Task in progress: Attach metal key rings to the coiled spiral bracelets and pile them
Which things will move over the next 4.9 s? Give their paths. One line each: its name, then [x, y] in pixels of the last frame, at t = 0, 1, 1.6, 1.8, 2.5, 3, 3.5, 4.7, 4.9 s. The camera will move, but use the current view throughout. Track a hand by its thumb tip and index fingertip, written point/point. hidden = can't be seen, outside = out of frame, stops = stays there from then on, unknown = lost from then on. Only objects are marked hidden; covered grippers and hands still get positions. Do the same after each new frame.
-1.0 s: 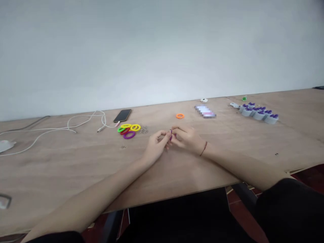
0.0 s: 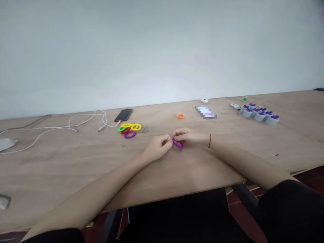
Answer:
purple spiral bracelet: [178, 144] [174, 138] [176, 136] [176, 136] [176, 137] [173, 138] [174, 141] [176, 141] [177, 141]
left hand: [171, 142]/[169, 147] [168, 140]/[167, 145] [168, 136]/[165, 143] [168, 136]/[165, 142] [167, 137]/[167, 141] [168, 133]/[170, 132] [170, 135]/[170, 133] [170, 138]/[169, 138] [170, 138]/[169, 138]

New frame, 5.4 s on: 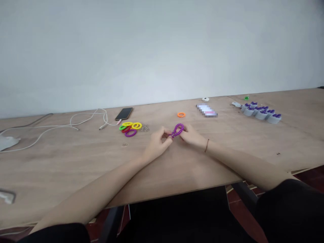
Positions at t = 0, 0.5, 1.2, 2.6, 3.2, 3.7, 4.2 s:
purple spiral bracelet: [178, 130] [178, 131] [176, 126] [171, 136] [173, 137] [159, 127] [121, 129]
metal key ring: hidden hidden hidden [172, 129] [173, 130] [174, 132] [154, 129]
left hand: [172, 138]/[172, 136] [174, 137]/[174, 133] [171, 132]/[173, 131] [173, 134]/[173, 130] [172, 134]/[173, 129] [158, 124]/[160, 121] [122, 124]/[122, 125]
right hand: [177, 131]/[178, 136] [178, 133]/[177, 137] [175, 130]/[175, 133] [176, 130]/[172, 131] [174, 129]/[173, 133] [176, 130]/[173, 130] [156, 128]/[154, 129]

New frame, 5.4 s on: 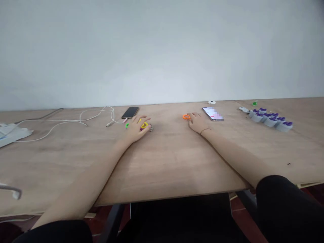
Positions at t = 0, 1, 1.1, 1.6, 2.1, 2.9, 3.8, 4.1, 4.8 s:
orange spiral bracelet: [187, 117] [188, 118] [188, 118] [175, 139] [173, 138] [176, 138] [178, 137] [179, 137] [184, 142]
left hand: [150, 126]/[151, 119] [166, 136]/[168, 133] [166, 136]/[168, 132] [173, 135]/[178, 131] [172, 132]/[175, 131] [176, 133]/[177, 130] [171, 134]/[171, 130] [171, 135]/[172, 139] [175, 140]/[173, 144]
right hand: [191, 121]/[187, 116] [189, 120]/[188, 121] [188, 120]/[188, 121] [176, 134]/[176, 135] [175, 136]/[174, 137] [178, 136]/[176, 137] [177, 138]/[174, 138] [177, 138]/[173, 138] [176, 132]/[178, 139]

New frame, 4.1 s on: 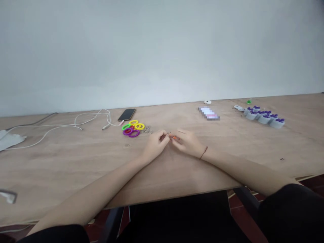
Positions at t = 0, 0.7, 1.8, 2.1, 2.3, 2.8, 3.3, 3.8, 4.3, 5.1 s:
orange spiral bracelet: [174, 138] [179, 142] [178, 135] [179, 134] [179, 135] [177, 137] [176, 137] [177, 139] [174, 136] [175, 142]
left hand: [168, 137]/[169, 140] [172, 141]/[170, 145] [170, 135]/[170, 139] [171, 137]/[171, 140] [171, 137]/[171, 140] [171, 137]/[172, 139] [171, 138]/[171, 140] [170, 136]/[171, 138] [170, 132]/[172, 131] [174, 138]/[174, 135]

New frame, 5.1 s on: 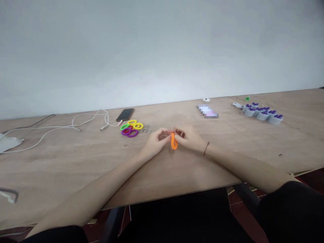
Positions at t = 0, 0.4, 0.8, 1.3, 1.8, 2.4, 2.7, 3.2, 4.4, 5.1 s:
orange spiral bracelet: [174, 141] [175, 133] [173, 131] [175, 135] [176, 132] [175, 134] [175, 134] [169, 132] [126, 121] [132, 125]
metal key ring: [172, 132] [169, 135] hidden hidden hidden hidden hidden [174, 129] [157, 131] [147, 129]
left hand: [172, 137]/[173, 134] [171, 137]/[170, 135] [172, 137]/[173, 132] [174, 140]/[175, 133] [173, 139]/[173, 134] [174, 141]/[171, 137] [173, 140]/[171, 138] [167, 130]/[172, 129] [126, 117]/[127, 118] [136, 125]/[136, 123]
right hand: [176, 136]/[175, 138] [176, 135]/[176, 138] [175, 132]/[173, 137] [176, 136]/[173, 138] [175, 135]/[173, 138] [175, 136]/[176, 139] [176, 135]/[174, 139] [175, 132]/[174, 133] [158, 130]/[157, 130] [148, 127]/[148, 126]

